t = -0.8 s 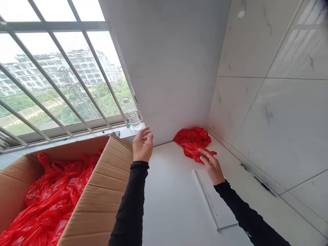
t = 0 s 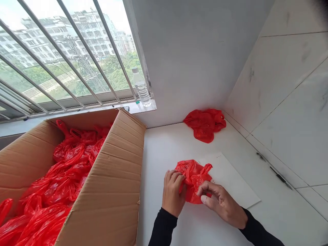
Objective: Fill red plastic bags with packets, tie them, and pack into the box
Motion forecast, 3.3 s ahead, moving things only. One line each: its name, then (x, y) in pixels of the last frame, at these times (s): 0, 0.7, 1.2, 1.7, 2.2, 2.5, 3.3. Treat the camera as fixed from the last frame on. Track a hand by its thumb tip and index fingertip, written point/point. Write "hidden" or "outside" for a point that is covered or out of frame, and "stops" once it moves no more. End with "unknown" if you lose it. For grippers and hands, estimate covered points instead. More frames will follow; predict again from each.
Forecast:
red plastic bag with packets: (193, 180) (192, 194) (186, 194) (188, 208) (186, 200) (186, 197) (188, 214)
left hand: (183, 184)/(188, 179) (171, 200)/(175, 196) (161, 198)/(162, 190) (166, 197)/(163, 210) (157, 197)/(164, 195) (166, 203)/(158, 188) (165, 203)/(157, 188)
right hand: (202, 195)/(201, 195) (207, 183)/(203, 175) (193, 202)/(185, 199) (197, 190)/(191, 182) (192, 197)/(186, 187) (196, 196)/(191, 196) (185, 215)/(181, 202)

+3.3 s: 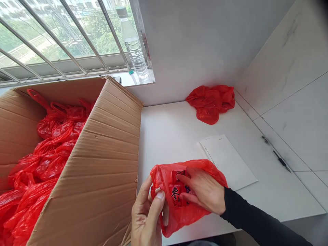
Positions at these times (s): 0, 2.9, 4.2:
red plastic bag with packets: (184, 193) (183, 228) (183, 203)
left hand: (161, 190)/(153, 172) (200, 205)/(200, 218) (167, 183)/(169, 170)
right hand: (182, 194)/(178, 182) (195, 201)/(182, 193) (177, 176)/(175, 182)

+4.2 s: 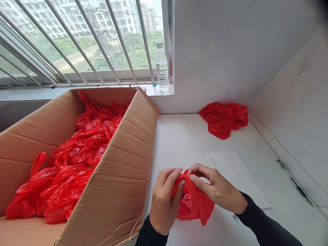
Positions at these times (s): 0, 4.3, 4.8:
red plastic bag with packets: (238, 115) (238, 115) (227, 110)
right hand: (191, 175)/(188, 181) (219, 128)/(220, 126) (229, 108)/(231, 108)

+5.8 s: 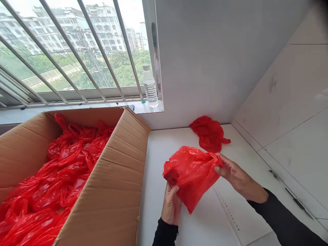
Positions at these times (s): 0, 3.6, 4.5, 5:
red plastic bag with packets: (191, 174) (212, 225) outside outside
left hand: (179, 185)/(176, 173) (173, 225)/(184, 223) (194, 227)/(214, 225) (202, 245)/(199, 245)
right hand: (215, 166)/(206, 157) (247, 226)/(230, 214) unknown

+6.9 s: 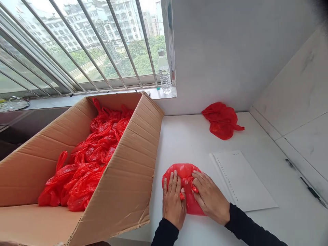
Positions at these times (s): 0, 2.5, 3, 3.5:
red plastic bag with packets: (223, 126) (223, 126) (218, 123) (196, 153)
right hand: (195, 190)/(191, 186) (207, 145)/(204, 144) (223, 122)/(227, 119) (206, 151)/(204, 145)

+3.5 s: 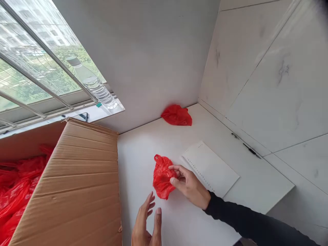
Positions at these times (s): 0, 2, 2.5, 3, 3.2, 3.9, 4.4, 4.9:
red plastic bag with packets: (165, 178) (175, 199) (168, 201) (165, 209) (165, 211) (164, 207) (168, 214) (171, 199)
left hand: (161, 210)/(154, 194) (163, 215)/(167, 209) unknown
right hand: (175, 169)/(172, 160) (192, 180)/(194, 185) (189, 181)/(190, 177) (186, 201)/(176, 178) (184, 190)/(181, 191) (194, 207)/(192, 212) (177, 215)/(171, 199) (183, 191)/(180, 196)

